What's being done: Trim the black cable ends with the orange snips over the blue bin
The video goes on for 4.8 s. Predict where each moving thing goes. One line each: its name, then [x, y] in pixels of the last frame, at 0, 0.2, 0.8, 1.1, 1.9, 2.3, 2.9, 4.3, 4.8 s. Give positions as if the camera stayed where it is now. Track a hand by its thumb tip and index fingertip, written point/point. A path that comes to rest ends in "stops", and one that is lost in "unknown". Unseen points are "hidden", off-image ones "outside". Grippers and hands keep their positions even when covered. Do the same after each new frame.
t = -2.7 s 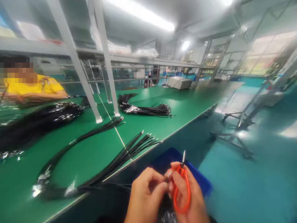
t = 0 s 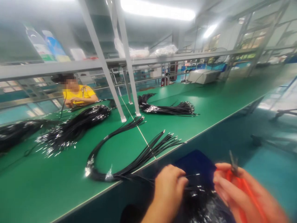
orange snips: [242, 185] [239, 185] [246, 183] [246, 186] [222, 197] [220, 196] [215, 193] [205, 191] [205, 194]
black cable: [187, 176] [176, 179] [176, 179] [176, 179] hidden hidden hidden hidden hidden
black cable: hidden hidden [135, 153] [144, 140] [196, 186] [195, 190] [190, 182] [185, 175] [177, 170]
left hand: [180, 176]/[184, 175] [141, 155]/[144, 156] [132, 156]/[134, 155] [145, 146]/[145, 142] [194, 189]/[191, 190] [196, 194]/[190, 192] [191, 174]/[190, 182] [185, 178]/[186, 182] [179, 172]/[179, 174]
right hand: [213, 176]/[216, 166] [216, 178]/[219, 169] [222, 178]/[223, 168] [219, 176]/[221, 168] [200, 179]/[206, 173] [198, 179]/[203, 175] [196, 178]/[197, 172] [189, 171]/[193, 170] [192, 179]/[194, 176]

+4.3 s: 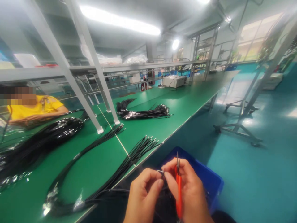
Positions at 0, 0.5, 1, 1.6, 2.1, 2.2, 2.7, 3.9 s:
orange snips: [179, 186] [179, 188] [170, 194] [172, 191] [173, 194] [173, 194] [175, 193] [189, 186]
black cable: [162, 176] [155, 173] [158, 175] [159, 174] [159, 174] [159, 174] [161, 172] [169, 180]
left hand: [162, 179]/[165, 183] [157, 174]/[157, 177] [157, 175]/[159, 177] [158, 174]/[160, 177] [158, 175]/[161, 178] [158, 175]/[161, 178] [159, 172]/[162, 175] [167, 179]/[168, 188]
right hand: [165, 171]/[168, 169] [168, 178]/[168, 174] [154, 193]/[158, 199] [154, 187]/[162, 195] [155, 194]/[163, 199] [155, 191]/[163, 197] [161, 195]/[168, 198] [174, 176]/[175, 169]

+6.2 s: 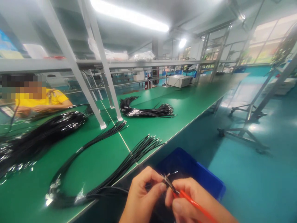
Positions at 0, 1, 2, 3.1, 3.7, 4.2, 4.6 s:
orange snips: hidden [186, 184] [212, 175] [189, 179] [195, 186] [189, 188] [189, 188]
black cable: [165, 181] [168, 182] [154, 175] hidden hidden hidden hidden
black cable: hidden hidden hidden [172, 173] [173, 181] [170, 179] [169, 177]
left hand: [164, 183]/[163, 188] [169, 182]/[165, 189] [129, 165]/[132, 165] [171, 173]/[175, 174] [172, 181]/[171, 187] [174, 179]/[170, 181] [170, 174]/[168, 178]

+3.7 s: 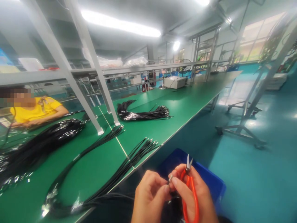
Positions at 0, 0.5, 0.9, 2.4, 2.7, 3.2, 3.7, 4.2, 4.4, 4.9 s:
orange snips: [189, 186] [182, 188] [182, 188] [179, 188] [179, 189] [179, 187] [180, 185] [177, 188] [172, 191] [170, 196]
black cable: [168, 183] [165, 181] [163, 179] [159, 183] [159, 183] [159, 183] [157, 180] [156, 180] [156, 179] [150, 177]
left hand: [168, 183]/[167, 189] [168, 181]/[165, 183] [164, 176]/[163, 180] [157, 173]/[157, 178] [158, 175]/[157, 180] [150, 180]/[157, 179] [158, 183]/[160, 186] [158, 183]/[156, 186] [158, 183]/[156, 187] [152, 177]/[153, 179]
right hand: [170, 173]/[176, 173] [165, 178]/[170, 175] [166, 179]/[170, 177] [162, 178]/[163, 176] [163, 178]/[165, 177] [163, 177]/[166, 173] [164, 170]/[166, 171] [162, 174]/[167, 175] [160, 175]/[161, 171] [162, 184]/[160, 181]

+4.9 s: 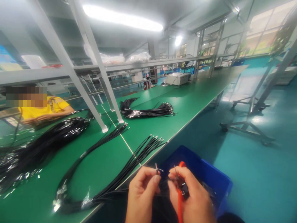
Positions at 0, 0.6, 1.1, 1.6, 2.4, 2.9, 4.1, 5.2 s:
orange snips: [180, 193] [175, 198] [177, 196] [179, 197] [189, 187] [179, 182] [188, 189] [185, 191]
black cable: [158, 173] [163, 176] [164, 175] [164, 176] [166, 172] [167, 175] [167, 173] [161, 176]
left hand: [160, 174]/[160, 176] [161, 177]/[163, 178] [162, 176]/[164, 177] [163, 175]/[165, 179] [164, 174]/[167, 175] [168, 177]/[169, 184] [166, 175]/[169, 181] [164, 176]/[163, 181]
right hand: [170, 181]/[169, 178] [156, 197]/[164, 203] [157, 195]/[167, 200] [160, 197]/[169, 204] [171, 188]/[177, 182] [165, 176]/[171, 168] [174, 178]/[177, 172] [177, 191]/[170, 199]

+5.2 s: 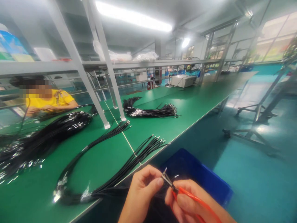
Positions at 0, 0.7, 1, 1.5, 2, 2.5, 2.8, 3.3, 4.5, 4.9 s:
orange snips: [186, 195] [191, 194] [199, 184] [204, 181] [207, 184] [204, 190] [205, 191] [193, 193] [198, 189] [196, 186]
black cable: [163, 177] [157, 172] [162, 170] [161, 185] hidden hidden hidden hidden hidden hidden
black cable: hidden hidden hidden [135, 165] [166, 162] [179, 182] [179, 183] [175, 178] stops
left hand: [164, 178]/[163, 182] [160, 174]/[159, 179] [167, 175]/[168, 179] [131, 164]/[133, 167] [163, 167]/[164, 163] [179, 184]/[179, 191] [180, 187]/[179, 194] [177, 178]/[176, 183] [174, 173]/[171, 177] [168, 175]/[176, 174]
right hand: [178, 193]/[170, 202] [186, 199]/[176, 198] [184, 181]/[180, 178] [188, 173]/[188, 170] [190, 167]/[189, 163] [186, 174]/[190, 168] [186, 174]/[189, 171] [175, 175]/[180, 177] [178, 175]/[181, 173] [178, 173]/[181, 169]

